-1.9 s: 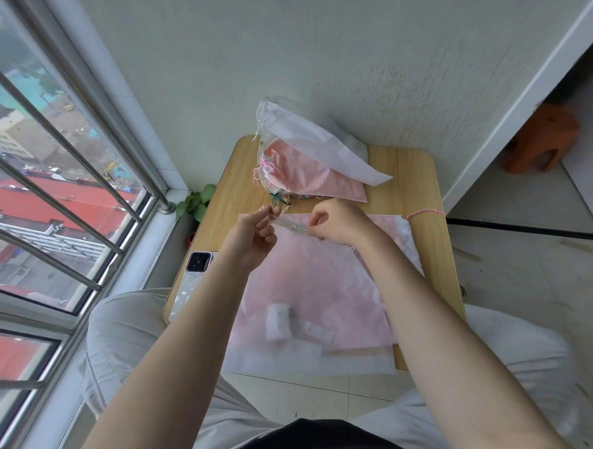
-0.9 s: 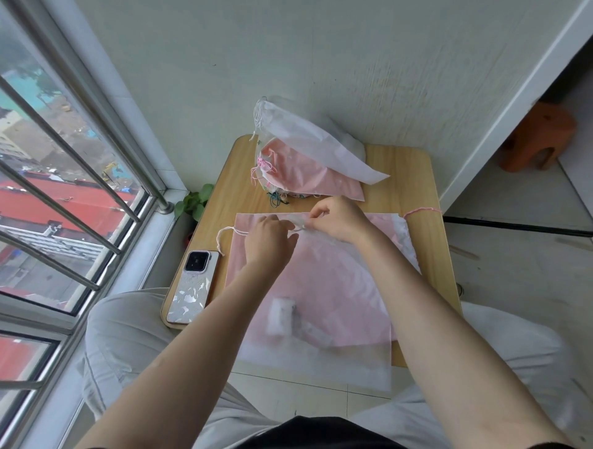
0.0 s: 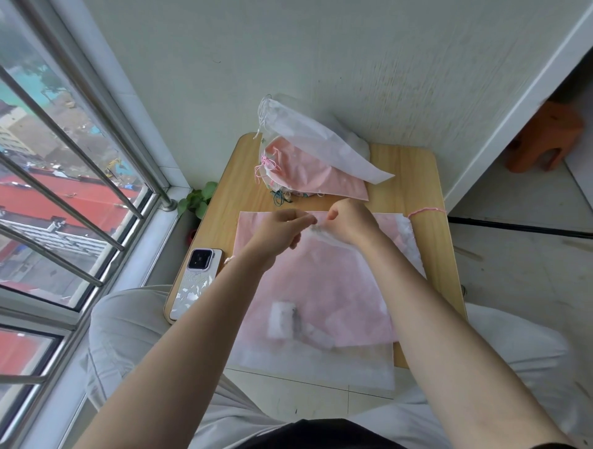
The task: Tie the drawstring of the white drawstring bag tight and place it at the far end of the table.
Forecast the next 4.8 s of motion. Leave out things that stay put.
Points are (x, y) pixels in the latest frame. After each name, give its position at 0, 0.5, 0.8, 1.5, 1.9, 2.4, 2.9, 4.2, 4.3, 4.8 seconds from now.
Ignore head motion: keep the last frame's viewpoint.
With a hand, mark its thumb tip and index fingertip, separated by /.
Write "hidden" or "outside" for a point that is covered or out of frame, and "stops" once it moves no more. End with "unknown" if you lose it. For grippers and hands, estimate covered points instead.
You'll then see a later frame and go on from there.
white translucent drawstring bag: (315, 310) (313, 313) (309, 313) (307, 306) (305, 314) (305, 316) (304, 314) (297, 301) (296, 300) (329, 262)
left hand: (312, 217)/(311, 227) (312, 219)/(311, 232) (302, 211)/(310, 223) (288, 217)/(293, 223) (303, 213)/(291, 215) (301, 222)/(296, 216) (293, 224)/(289, 218) (270, 221)/(259, 231) (276, 219)/(267, 214) (306, 182)/(290, 185)
right hand: (319, 220)/(335, 230) (312, 213)/(306, 202) (308, 175)/(294, 142) (319, 218)/(321, 216) (300, 224)/(308, 212) (305, 217)/(305, 213) (303, 224)/(304, 229) (329, 213)/(329, 204) (325, 206)/(325, 197) (321, 197)/(337, 185)

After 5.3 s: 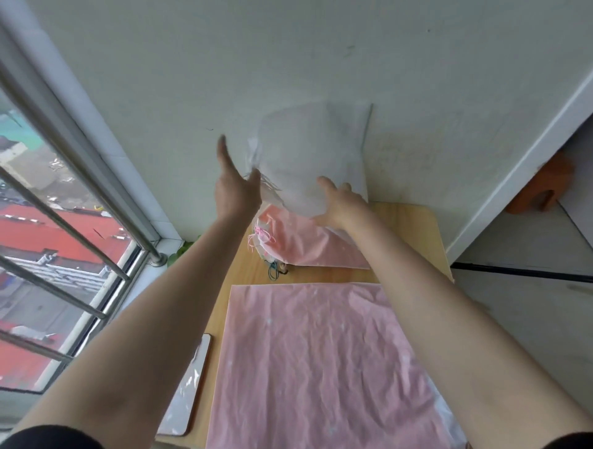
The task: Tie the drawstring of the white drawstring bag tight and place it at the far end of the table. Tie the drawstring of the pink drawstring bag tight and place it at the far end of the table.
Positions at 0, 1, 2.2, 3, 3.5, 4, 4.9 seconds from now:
white translucent drawstring bag: (312, 156) (315, 192) stops
pink drawstring bag: (324, 366) (324, 366) (307, 392) (306, 403) (315, 392) (318, 393) (298, 395)
left hand: (252, 170)/(224, 139) (280, 231)/(276, 222) (285, 293)/(287, 296) (254, 254)/(265, 261) (272, 299)/(271, 316) (270, 298)/(270, 309) (235, 270)/(224, 295)
right hand: (311, 221)/(323, 179) (343, 241)/(341, 242) (339, 267)/(347, 259) (284, 285)/(278, 285) (338, 307)/(339, 307) (365, 259)/(372, 276) (356, 286)/(372, 308)

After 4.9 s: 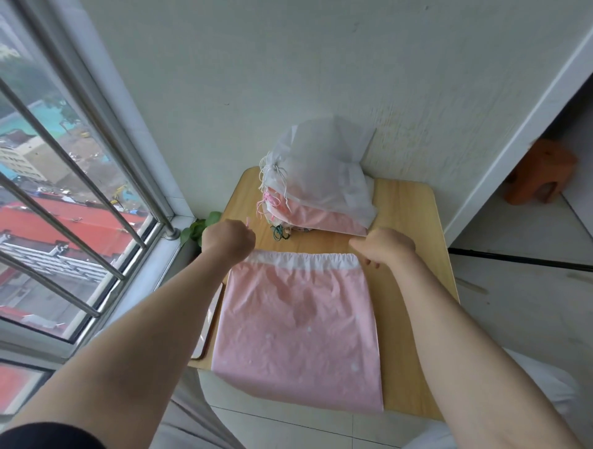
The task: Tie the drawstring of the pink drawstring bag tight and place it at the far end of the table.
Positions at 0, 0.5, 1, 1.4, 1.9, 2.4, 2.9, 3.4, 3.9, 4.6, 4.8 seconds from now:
pink drawstring bag: (298, 329) (333, 329) (325, 337) (317, 336) (311, 340) (309, 347) (301, 344) (304, 344) (299, 346) (300, 345) (304, 346)
left hand: (246, 225)/(236, 246) (265, 252)/(256, 269) (270, 238)/(272, 242) (272, 229)/(276, 236) (243, 240)/(252, 256) (268, 214)/(278, 221) (274, 207)/(259, 230) (295, 266)/(277, 272) (297, 250)/(302, 259) (293, 243)/(297, 251) (301, 244)/(304, 251)
right hand: (354, 241)/(368, 261) (364, 235)/(362, 240) (368, 233)/(368, 242) (363, 228)/(369, 239) (386, 239)/(379, 249) (305, 252)/(320, 284) (306, 250)/(308, 258) (307, 248)/(306, 254) (308, 230)/(307, 237) (312, 272)/(319, 281) (308, 292)/(308, 297)

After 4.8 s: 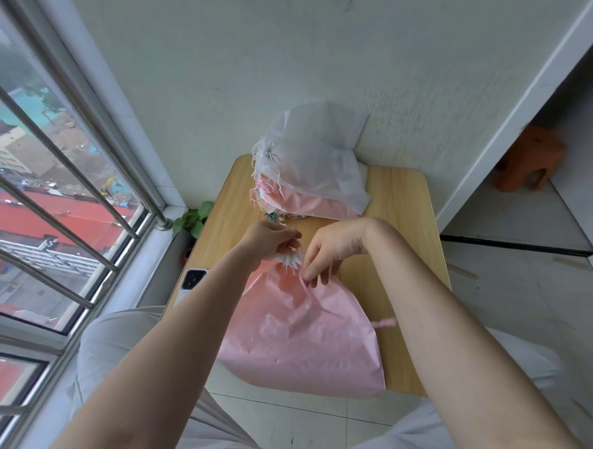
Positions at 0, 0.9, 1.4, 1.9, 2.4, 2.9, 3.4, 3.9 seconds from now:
left hand: (296, 229)/(299, 236) (286, 230)/(292, 238) (295, 244)/(296, 236) (290, 234)/(290, 229) (293, 233)/(292, 231) stops
right hand: (303, 275)/(303, 281) (291, 239)/(297, 249) (307, 245)/(307, 242) (292, 244)/(291, 234) (303, 242)/(297, 235) (293, 250)/(287, 248) (292, 248)/(291, 249) (297, 247)/(295, 244)

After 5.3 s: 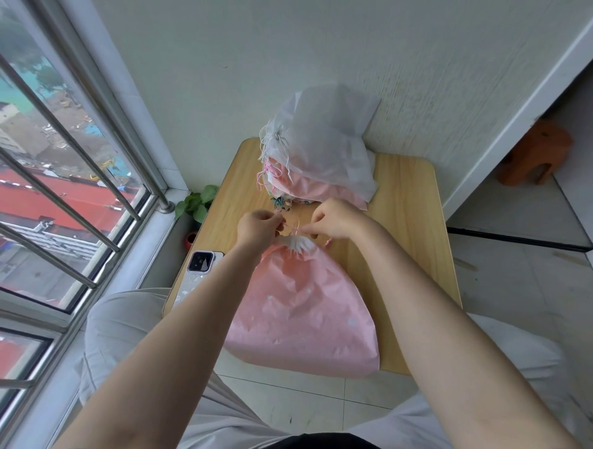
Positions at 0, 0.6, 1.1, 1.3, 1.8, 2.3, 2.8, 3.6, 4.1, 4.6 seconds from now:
pink drawstring bag: (301, 309) (311, 309) (308, 311) (311, 311) (314, 312) (309, 307) (299, 307) (293, 313) (297, 310) (298, 309)
left hand: (277, 216)/(284, 223) (229, 217)/(207, 207) (302, 233)/(298, 232) (301, 241)/(296, 237) (306, 239)/(287, 243) (288, 220)/(275, 231) (299, 217)/(307, 223) (289, 221)/(299, 232) (288, 222)/(297, 229) (303, 222)/(298, 215)
right hand: (301, 229)/(314, 237) (310, 234)/(308, 233) (308, 227)/(306, 227) (307, 227)/(305, 228) (311, 228)/(309, 228) (309, 226)/(312, 227) (305, 232)/(315, 235) (304, 207)/(293, 197) (326, 214)/(322, 220) (301, 230)/(306, 215)

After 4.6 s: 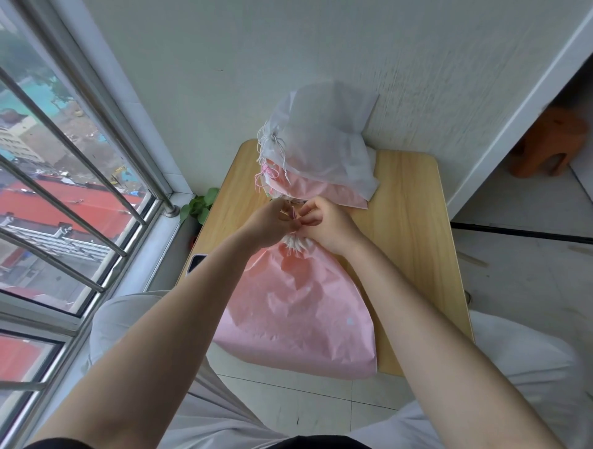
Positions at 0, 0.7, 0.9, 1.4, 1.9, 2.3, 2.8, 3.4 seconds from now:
left hand: (300, 223)/(294, 217) (301, 230)/(299, 225) (300, 227)/(296, 228) (292, 229)/(294, 226) (301, 228)/(300, 223) (296, 224)/(295, 229) (283, 219)/(261, 230) (306, 231)/(304, 210)
right hand: (297, 232)/(301, 216) (303, 222)/(300, 219) (304, 220)/(299, 218) (301, 234)/(301, 242) (301, 227)/(303, 231) (301, 226)/(304, 229) (320, 216)/(318, 220) (318, 197)/(319, 197)

